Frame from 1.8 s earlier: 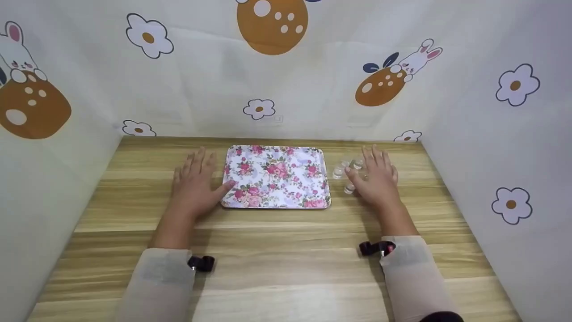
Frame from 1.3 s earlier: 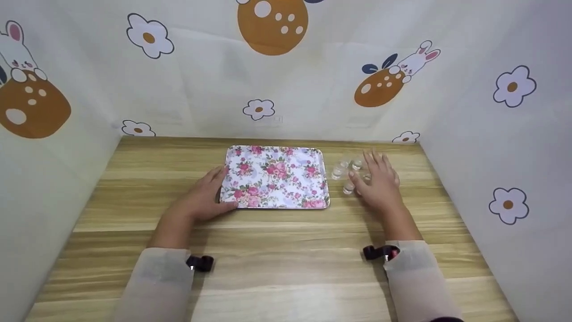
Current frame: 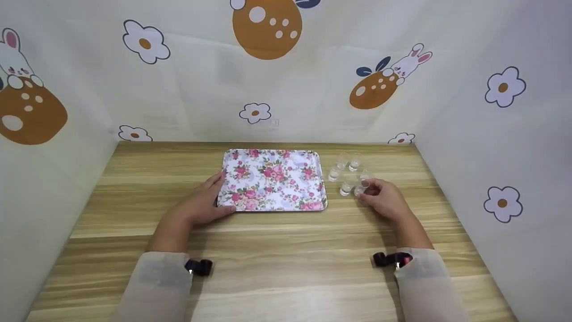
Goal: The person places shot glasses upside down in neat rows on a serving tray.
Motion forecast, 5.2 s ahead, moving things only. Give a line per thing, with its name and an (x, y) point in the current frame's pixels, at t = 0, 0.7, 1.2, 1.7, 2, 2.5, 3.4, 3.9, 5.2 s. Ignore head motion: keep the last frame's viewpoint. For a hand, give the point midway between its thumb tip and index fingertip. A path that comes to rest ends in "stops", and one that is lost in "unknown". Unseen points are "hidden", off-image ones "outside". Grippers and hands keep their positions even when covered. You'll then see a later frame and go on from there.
clear shot glass: (360, 189) (363, 181) (353, 171) (315, 165) (288, 167) (256, 169) (245, 182) (242, 188) (242, 190)
right hand: (356, 193) (360, 185) (348, 174) (309, 169) (282, 172) (250, 173) (238, 184) (236, 189) (318, 158)

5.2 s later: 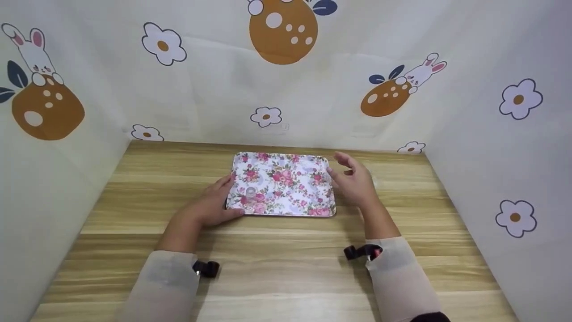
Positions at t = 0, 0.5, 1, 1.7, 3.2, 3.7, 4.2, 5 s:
clear shot glass: (373, 183) (373, 183) (373, 183) (375, 182) (346, 161) (309, 164) (285, 168) (271, 185)
right hand: (328, 163) (362, 164) (370, 171) (370, 185) (338, 168) (300, 171) (277, 173) (265, 186)

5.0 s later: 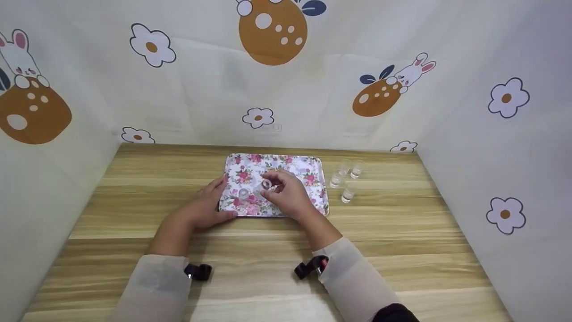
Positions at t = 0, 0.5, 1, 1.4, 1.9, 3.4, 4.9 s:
clear shot glass: (356, 171) (356, 171) (356, 171) (356, 171) hidden (355, 172) (348, 153)
right hand: (258, 187) (255, 195) (259, 190) (301, 170) (345, 159) (353, 175) (339, 161)

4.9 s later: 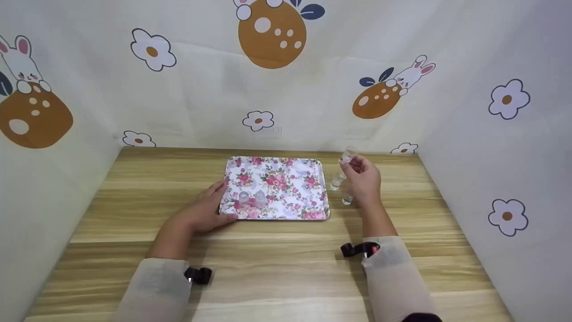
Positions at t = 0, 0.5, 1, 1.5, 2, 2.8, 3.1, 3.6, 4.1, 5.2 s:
clear shot glass: (349, 156) (307, 161) (289, 166) (283, 180) (274, 194) stops
clear shot glass: (347, 199) (347, 199) (347, 199) (347, 199) (347, 199) (347, 199) (347, 199) (347, 199) (348, 196) (350, 184)
right hand: (340, 163) (301, 170) (284, 175) (275, 180) (270, 195) (291, 184) (315, 183) (344, 182) (343, 196) (344, 190)

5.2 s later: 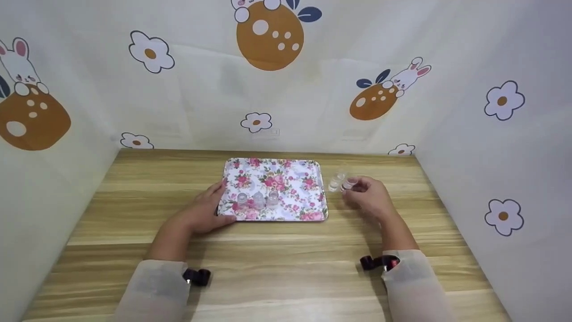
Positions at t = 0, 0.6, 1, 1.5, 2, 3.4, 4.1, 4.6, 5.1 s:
clear shot glass: (348, 185) (321, 177) (304, 174) (293, 175) (288, 181) (288, 198) stops
right hand: (341, 191) (314, 183) (295, 182) (289, 184) (287, 183) (290, 183) (331, 172) (335, 177) (330, 187)

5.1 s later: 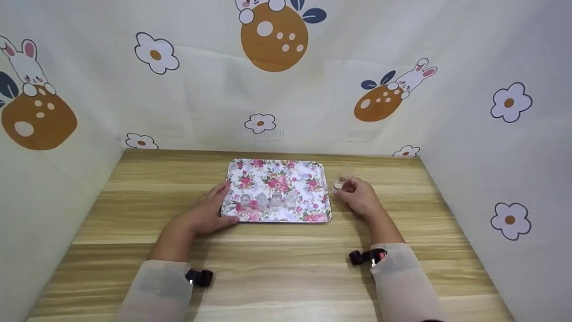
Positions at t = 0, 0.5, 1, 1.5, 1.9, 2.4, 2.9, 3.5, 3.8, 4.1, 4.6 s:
clear shot glass: (339, 185) (338, 184) (337, 180) (327, 177) (318, 179) (313, 180) (312, 187) (308, 196) (306, 199) stops
right hand: (333, 189) (334, 187) (331, 182) (318, 185) (311, 189) (310, 186) (307, 190) (301, 198) (301, 199) (307, 190) (328, 178)

